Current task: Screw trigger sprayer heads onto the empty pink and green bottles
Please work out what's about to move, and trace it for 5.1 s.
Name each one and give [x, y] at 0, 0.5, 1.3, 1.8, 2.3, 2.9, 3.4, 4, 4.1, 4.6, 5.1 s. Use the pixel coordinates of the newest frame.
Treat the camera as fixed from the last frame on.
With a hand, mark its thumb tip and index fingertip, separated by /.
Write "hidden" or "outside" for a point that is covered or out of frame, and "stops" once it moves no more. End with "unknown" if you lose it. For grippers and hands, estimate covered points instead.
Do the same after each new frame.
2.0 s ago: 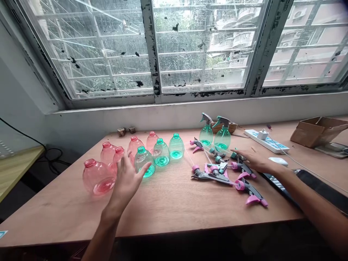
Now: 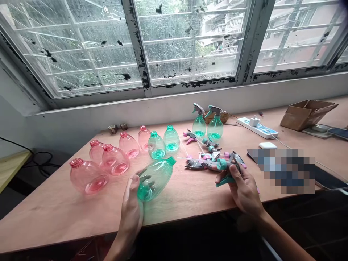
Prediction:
green translucent bottle: [155, 180] [166, 188] [178, 188] [178, 187] [179, 186] [179, 188] stops
teal and grey trigger sprayer head: [228, 167] [210, 181] [213, 185] stops
left hand: [136, 174]/[145, 167] [149, 178]/[155, 172] [168, 194]/[162, 170] [176, 205]/[157, 168] [176, 204]/[158, 169] [176, 204]/[161, 170] [177, 207]/[156, 169] [179, 212]/[157, 169] [179, 212]/[158, 170] [179, 215]/[160, 170] [177, 211]/[161, 170]
right hand: [229, 164]/[222, 163] [202, 183]/[200, 175] [199, 185]/[201, 180] [199, 187]/[201, 182] [199, 189]/[200, 182] [200, 187]/[200, 185] [200, 186]/[198, 182] [201, 186]/[200, 184] [201, 187]/[200, 184] [201, 185]/[199, 183] [200, 185]/[198, 181]

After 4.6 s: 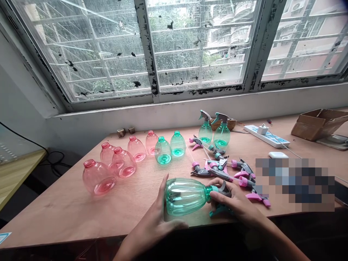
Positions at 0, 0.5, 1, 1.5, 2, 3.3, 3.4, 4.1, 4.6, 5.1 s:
left hand: [186, 222]/[167, 174] [184, 217]/[168, 174] [184, 216]/[168, 174] [184, 217]/[168, 174] [184, 215]/[165, 173] [183, 218]/[167, 174] [184, 218]/[167, 174] [184, 217]/[167, 173] [180, 208]/[168, 175] [181, 213]/[170, 175]

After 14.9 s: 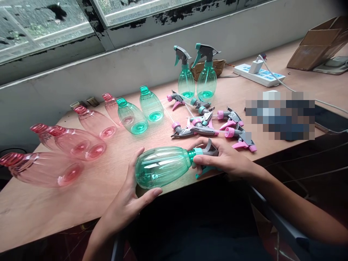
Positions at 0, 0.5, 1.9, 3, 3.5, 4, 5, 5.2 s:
left hand: [158, 184]/[145, 148] [161, 186]/[143, 148] [164, 188]/[140, 146] [163, 189]/[145, 150] stops

